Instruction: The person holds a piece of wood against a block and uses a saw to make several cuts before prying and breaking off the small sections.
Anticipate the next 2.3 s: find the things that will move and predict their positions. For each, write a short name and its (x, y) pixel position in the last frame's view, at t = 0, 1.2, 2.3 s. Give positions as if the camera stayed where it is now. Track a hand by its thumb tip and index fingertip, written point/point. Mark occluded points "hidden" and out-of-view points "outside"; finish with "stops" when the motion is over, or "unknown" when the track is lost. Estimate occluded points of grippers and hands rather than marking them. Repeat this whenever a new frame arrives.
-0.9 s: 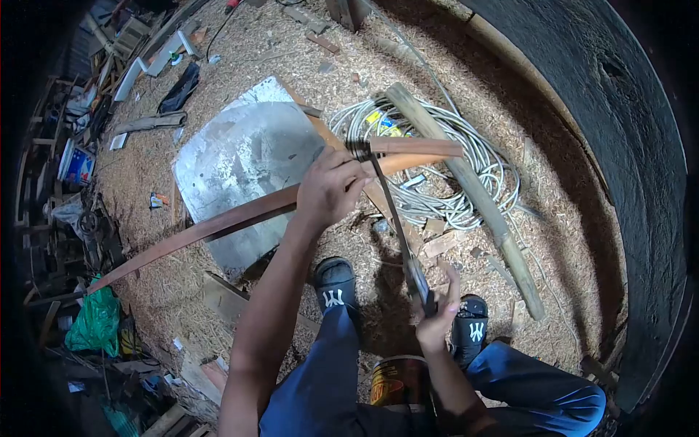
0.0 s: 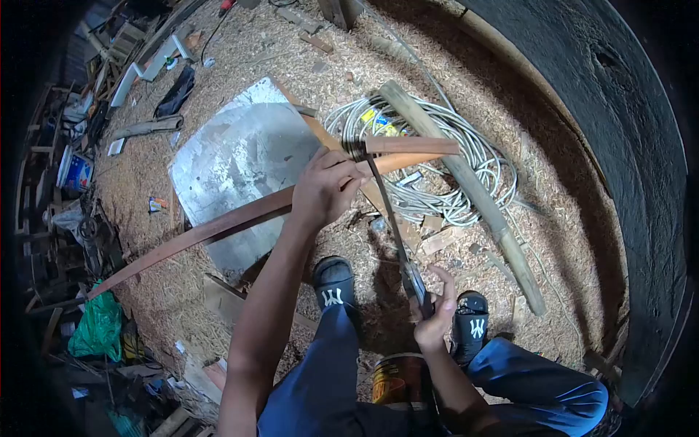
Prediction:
hand saw with dark blade: (399, 239) (381, 189) (398, 230)
right hand: (443, 286)/(439, 259) (397, 234)/(400, 213) (415, 277)/(414, 262)

